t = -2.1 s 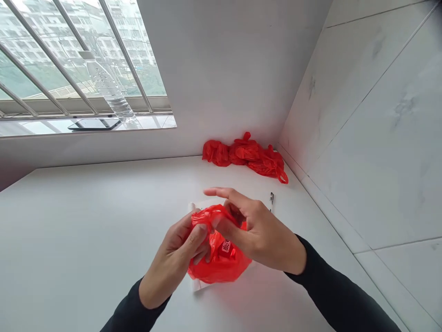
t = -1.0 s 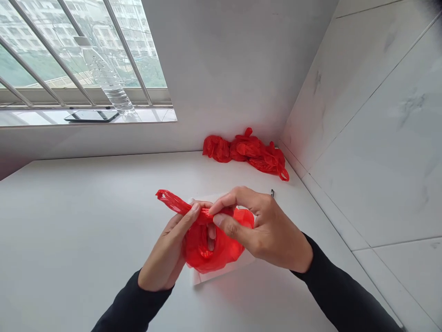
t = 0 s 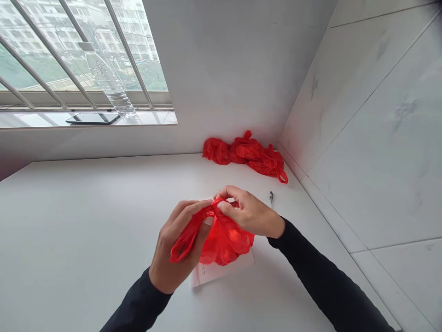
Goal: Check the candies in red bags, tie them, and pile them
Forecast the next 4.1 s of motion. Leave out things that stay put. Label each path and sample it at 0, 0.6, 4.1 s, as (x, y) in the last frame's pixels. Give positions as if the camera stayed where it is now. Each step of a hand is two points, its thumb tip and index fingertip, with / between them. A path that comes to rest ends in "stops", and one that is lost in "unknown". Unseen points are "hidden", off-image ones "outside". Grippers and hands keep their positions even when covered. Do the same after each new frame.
red plastic bag of candies: (220, 236) (224, 196) hidden
left hand: (205, 221)/(213, 207) (183, 205)/(179, 227) (181, 208)/(177, 196)
right hand: (219, 206)/(218, 207) (249, 172)/(248, 174) (271, 166)/(273, 163)

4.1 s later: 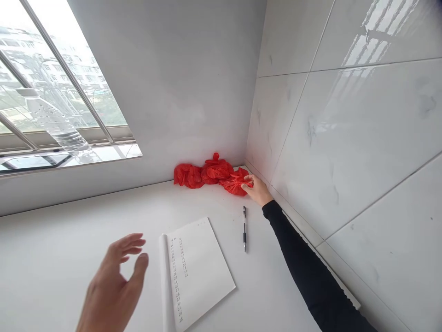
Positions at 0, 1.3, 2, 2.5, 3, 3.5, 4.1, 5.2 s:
red plastic bag of candies: (237, 182) (186, 280) (185, 257) (192, 267) (187, 265) (171, 274) (180, 273) (182, 274)
left hand: (150, 251)/(145, 238) (167, 284)/(180, 272) (155, 259)/(158, 263) (159, 265)/(165, 260) (156, 267)/(158, 263) (143, 264)/(150, 260) (158, 268)/(156, 261) (151, 268)/(157, 277)
right hand: (241, 184)/(243, 181) (195, 274)/(189, 260) (215, 233)/(207, 238) (209, 239)/(209, 243) (220, 230)/(210, 224) (194, 283)/(176, 290) (197, 297)/(186, 303) (203, 265)/(201, 266)

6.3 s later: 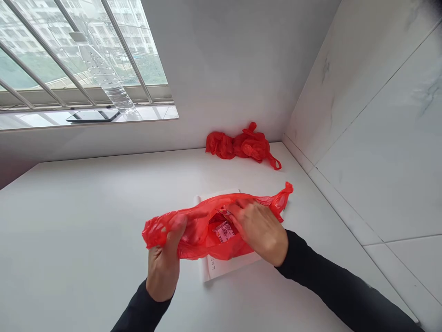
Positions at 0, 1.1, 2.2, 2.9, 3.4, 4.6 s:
red plastic bag of candies: (217, 227) (219, 234) (223, 236) (226, 234) (227, 231) (219, 225)
left hand: (183, 218)/(183, 227) (195, 222)/(191, 243) (205, 225)/(198, 250) (203, 223)/(196, 251) (196, 217)/(192, 245) (187, 216)/(187, 230)
right hand: (235, 213)/(232, 215) (234, 244)/(230, 238) unknown

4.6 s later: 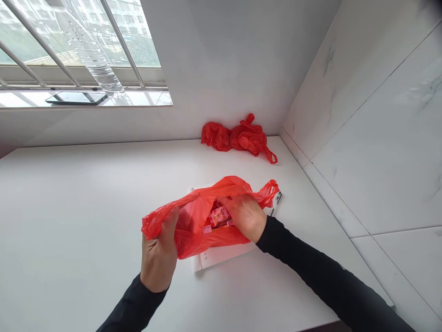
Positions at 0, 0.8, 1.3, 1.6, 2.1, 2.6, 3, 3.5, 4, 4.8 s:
red and gold wrapped candy: hidden hidden hidden (222, 196) (216, 213) (218, 210) (218, 210) (213, 209) (211, 209) (216, 202)
left hand: (177, 207)/(177, 222) (186, 207)/(178, 223) (178, 204)/(180, 216) (178, 204)/(181, 215) (210, 213)/(207, 218) (203, 214)/(198, 222) (203, 214)/(199, 223) (201, 209)/(201, 219) (197, 209)/(196, 223) (192, 206)/(192, 216)
right hand: (235, 208)/(224, 204) (235, 206)/(232, 205) (223, 206)/(224, 203) (228, 197)/(227, 201) (222, 224)/(213, 220) (225, 219)/(210, 206) (223, 216)/(216, 212) (216, 207)/(218, 208) (217, 206)/(223, 214) (227, 197)/(234, 207)

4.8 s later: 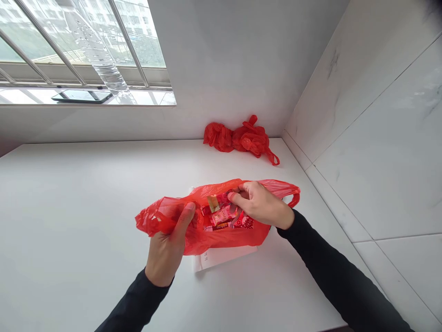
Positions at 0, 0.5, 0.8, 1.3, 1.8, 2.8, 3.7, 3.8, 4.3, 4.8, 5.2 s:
red plastic bag of candies: (220, 217) (217, 217) (215, 217) (216, 217) (218, 215) (250, 208) (300, 258) (299, 261) (273, 251) (267, 255) (253, 250)
left hand: (194, 206)/(194, 215) (190, 205)/(193, 209) (190, 206)/(193, 208) (190, 204)/(192, 207) (193, 204)/(180, 187) (192, 204)/(202, 204) (278, 209)/(269, 219) (267, 212)/(255, 234) (280, 207)/(261, 244) (261, 210)/(249, 238) (242, 193)/(236, 224)
right hand: (229, 198)/(236, 208) (229, 205)/(227, 211) (219, 209)/(214, 207) (219, 210)/(216, 207) (263, 214)/(247, 185) (312, 177)/(303, 171) (317, 233)/(328, 232) (308, 224)/(314, 225) (299, 203)/(273, 178) (262, 214)/(255, 212) (253, 217)/(254, 209)

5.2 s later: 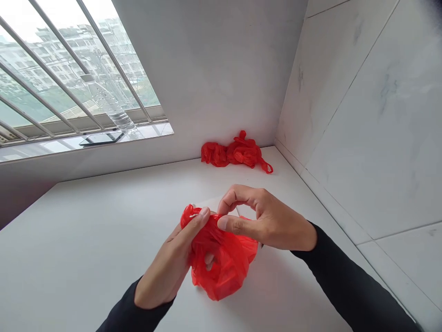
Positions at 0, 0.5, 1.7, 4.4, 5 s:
red plastic bag of candies: (221, 257) (213, 260) (220, 242) hidden hidden
left hand: (214, 211)/(211, 237) (214, 241)/(206, 235) (185, 271)/(188, 280) unknown
right hand: (221, 230)/(222, 223) (211, 261)/(200, 213) (228, 196)/(234, 199) (233, 201)/(232, 206) (236, 166)/(239, 162)

